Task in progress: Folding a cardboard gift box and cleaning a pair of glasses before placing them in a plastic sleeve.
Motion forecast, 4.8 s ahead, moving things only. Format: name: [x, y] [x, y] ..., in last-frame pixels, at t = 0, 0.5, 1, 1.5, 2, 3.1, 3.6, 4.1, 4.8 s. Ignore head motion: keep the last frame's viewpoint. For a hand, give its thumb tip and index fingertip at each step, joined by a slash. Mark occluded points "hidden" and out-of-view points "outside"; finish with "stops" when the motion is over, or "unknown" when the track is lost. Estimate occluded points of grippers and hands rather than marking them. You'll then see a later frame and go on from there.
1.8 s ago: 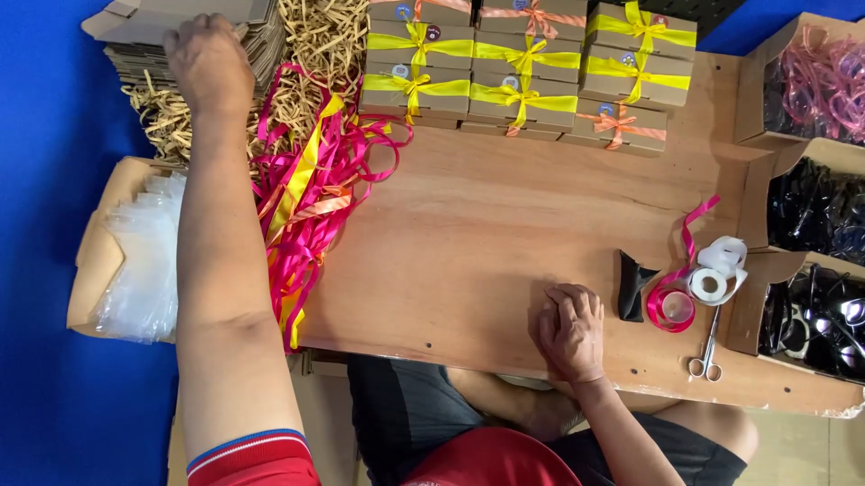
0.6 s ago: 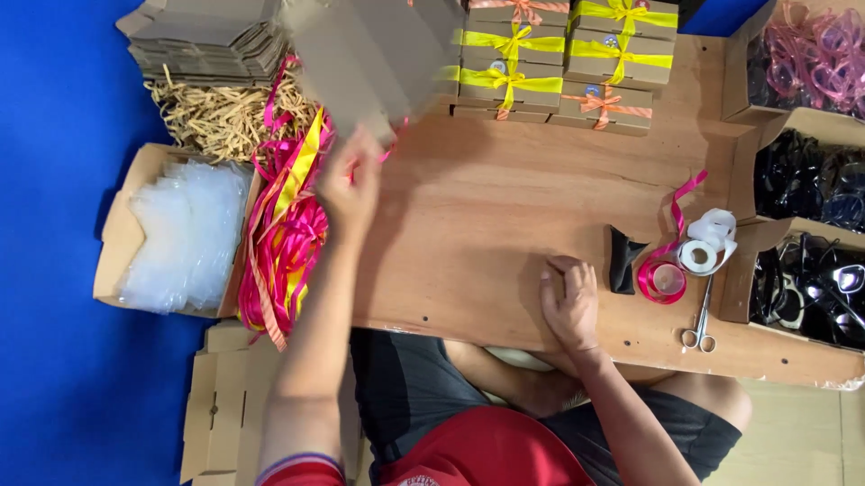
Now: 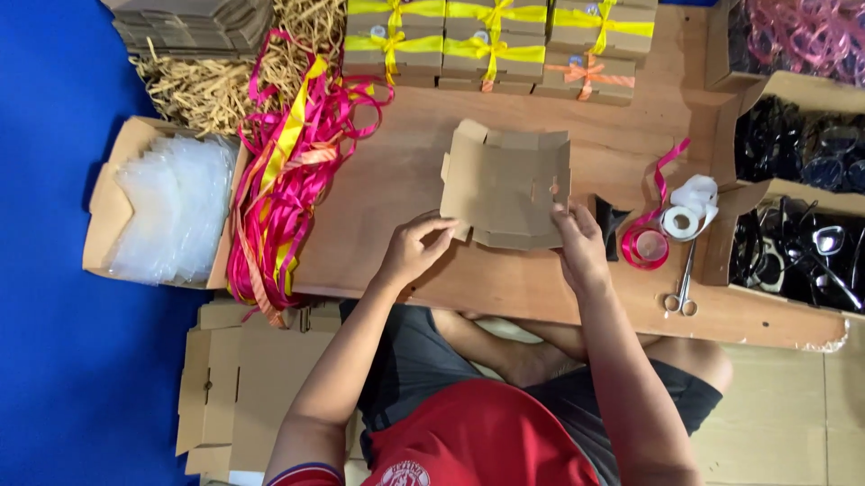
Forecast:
brown cardboard folding box: [506, 186] [497, 195] [492, 192] [503, 216] [494, 227] [494, 235] [493, 242] [493, 244] [493, 251]
left hand: [453, 232]/[459, 221] [443, 215]/[443, 209] [438, 220]/[428, 202] [431, 192]/[436, 193] [448, 213]/[439, 209] [448, 201]/[453, 191] [450, 209]/[454, 199] [450, 209]/[453, 199] [451, 206]/[454, 191]
right hand: [559, 208]/[555, 204] [545, 225]/[548, 215] [572, 215]/[569, 201] [564, 225]/[562, 214] [542, 226]/[554, 226] [556, 219]/[543, 204] [551, 219]/[535, 212] [551, 221]/[533, 215] [552, 218]/[548, 208]

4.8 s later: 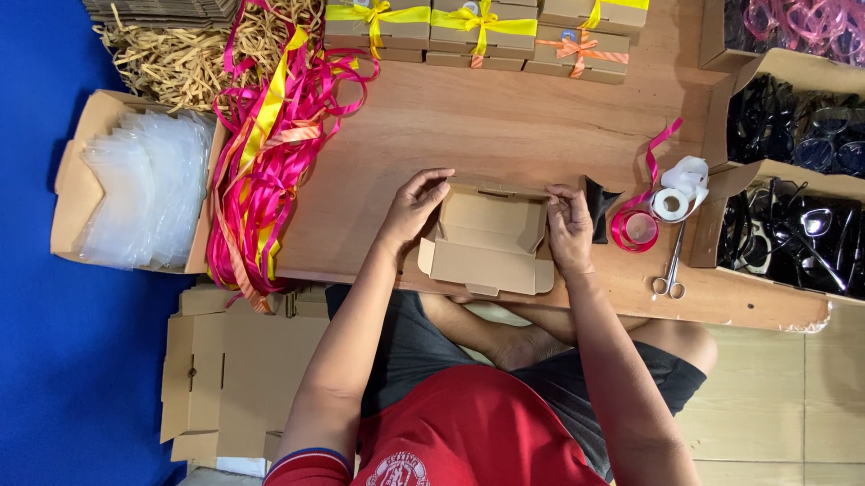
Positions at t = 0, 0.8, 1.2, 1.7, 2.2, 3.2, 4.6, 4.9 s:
brown cardboard folding box: [491, 235] [489, 237] [490, 243] [492, 243] [492, 231] [489, 215] [487, 219] [487, 231]
left hand: [448, 188]/[451, 172] [448, 186]/[453, 173] [466, 200]/[463, 190] [495, 198]/[493, 197] [477, 187]/[472, 169] [435, 187]/[439, 161] [457, 216]/[447, 164] [465, 204]/[463, 193]
right hand: [551, 201]/[548, 191] [534, 207]/[547, 193] [533, 205]/[538, 191] [533, 205]/[535, 193] [545, 198]/[544, 187] [548, 203]/[550, 181] [535, 211]/[545, 177] [537, 206]/[540, 180]

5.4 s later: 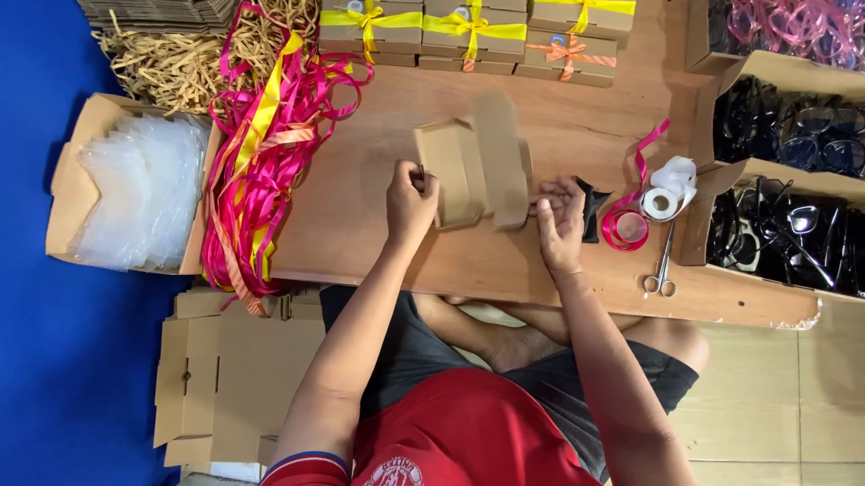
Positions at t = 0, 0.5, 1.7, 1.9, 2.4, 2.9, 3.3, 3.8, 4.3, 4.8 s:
brown cardboard folding box: [473, 165] [500, 158] [486, 183] [486, 183] [485, 184] [484, 184] [483, 185] [484, 183] [480, 190] [481, 194]
left hand: [430, 178]/[421, 178] [480, 201]/[457, 200] [436, 188]/[443, 184] [433, 189]/[441, 184] [434, 189]/[442, 185] [431, 190]/[442, 184] [429, 188]/[415, 161] [430, 189]/[424, 163] [430, 186]/[433, 174] [428, 185]/[434, 176]
right hand: [545, 201]/[562, 179] [526, 205]/[536, 188] [529, 210]/[531, 202] [539, 209]/[531, 200] [532, 211]/[525, 200] [533, 207]/[530, 197] [533, 209]/[531, 198] [534, 206]/[551, 177] [531, 208]/[539, 188] [531, 207]/[537, 190]

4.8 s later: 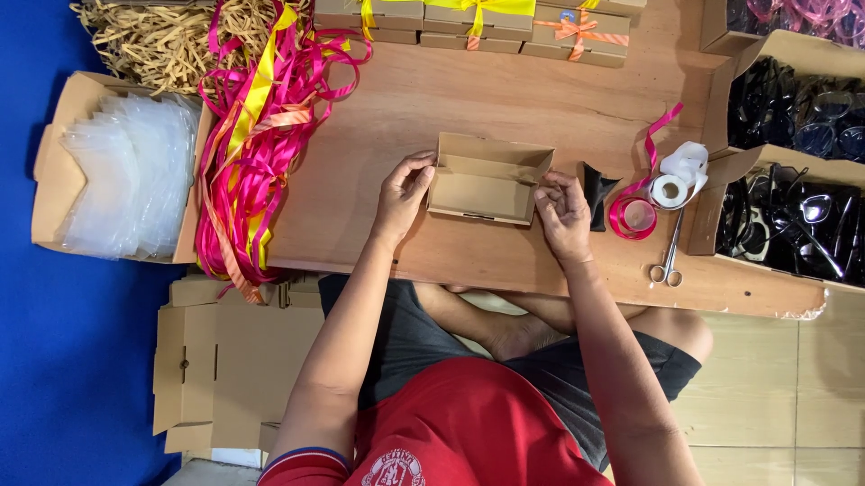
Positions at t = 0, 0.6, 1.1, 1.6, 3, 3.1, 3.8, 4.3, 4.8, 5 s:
left hand: [433, 170]/[438, 160] [433, 172]/[433, 163] [431, 173]/[436, 158] [430, 172]/[437, 165] [478, 199]/[459, 167] [479, 204]/[460, 166] [473, 212]/[456, 163] [471, 204]/[445, 152] [458, 191]/[426, 141] [444, 183]/[429, 142]
right hand: [540, 193]/[547, 176] [537, 193]/[544, 185] [535, 194]/[544, 177] [542, 197]/[537, 186] [531, 190]/[527, 182] [532, 190]/[527, 182] [517, 196]/[525, 178] [500, 211]/[525, 168] [502, 204]/[537, 161] [505, 203]/[536, 162]

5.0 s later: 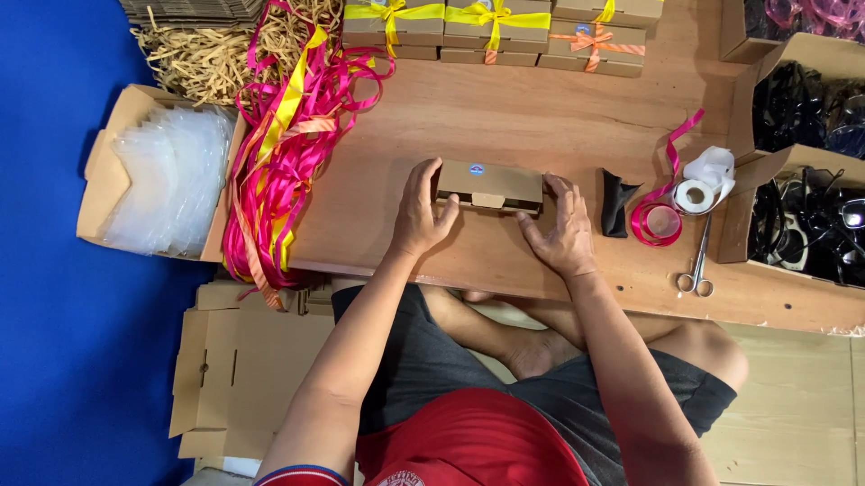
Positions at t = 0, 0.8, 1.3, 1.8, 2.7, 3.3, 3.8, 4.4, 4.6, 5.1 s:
brown cardboard folding box: [489, 188] [490, 189] [490, 191] [500, 187] [485, 165] stops
thin-framed clear glasses: hidden hidden hidden hidden hidden outside outside [534, 256] [526, 261] [524, 252]
left hand: [455, 198]/[441, 159] [443, 187]/[436, 163] [441, 184]/[440, 168] [439, 182]/[437, 155] [444, 190]/[435, 164] [443, 190]/[433, 164] [438, 191]/[428, 164] [499, 259]/[505, 222] [496, 263]/[499, 223] [505, 257]/[504, 237]
right hand: [515, 217]/[544, 177] [518, 217]/[549, 175] [516, 218]/[551, 177] [518, 217]/[554, 178] [817, 134]/[837, 133] [843, 141]/outside outside [548, 263]/[542, 260] [540, 265]/[537, 264] [540, 251]/[538, 249]

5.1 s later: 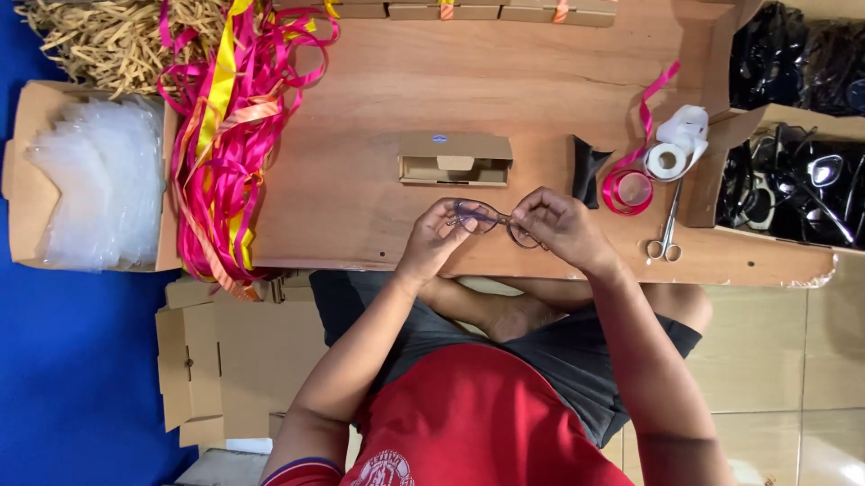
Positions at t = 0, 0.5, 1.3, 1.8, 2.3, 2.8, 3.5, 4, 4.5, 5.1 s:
thin-framed clear glasses: [501, 220] [476, 201] [473, 198] [468, 166] [466, 164] [474, 158] [465, 191] [459, 200] stops
black cleaning cloth: [587, 170] [580, 158] [452, 188] [461, 174] [458, 179] [509, 142] [478, 169] [461, 174] stops
left hand: [482, 227]/[480, 204] [450, 206]/[446, 196] [459, 207]/[451, 198] [450, 185]/[450, 161] [441, 186]/[449, 171] [448, 201]/[454, 186] [459, 186]/[466, 172] [457, 193]/[462, 183] stops
right hand: [518, 217]/[517, 215] [572, 180]/[588, 166] [464, 205]/[470, 204] [468, 186]/[478, 182] [465, 184]/[476, 182] [519, 151]/[519, 155] [485, 164]/[497, 160] [457, 193]/[466, 191] [471, 189]/[466, 166] [477, 195]/[468, 164]

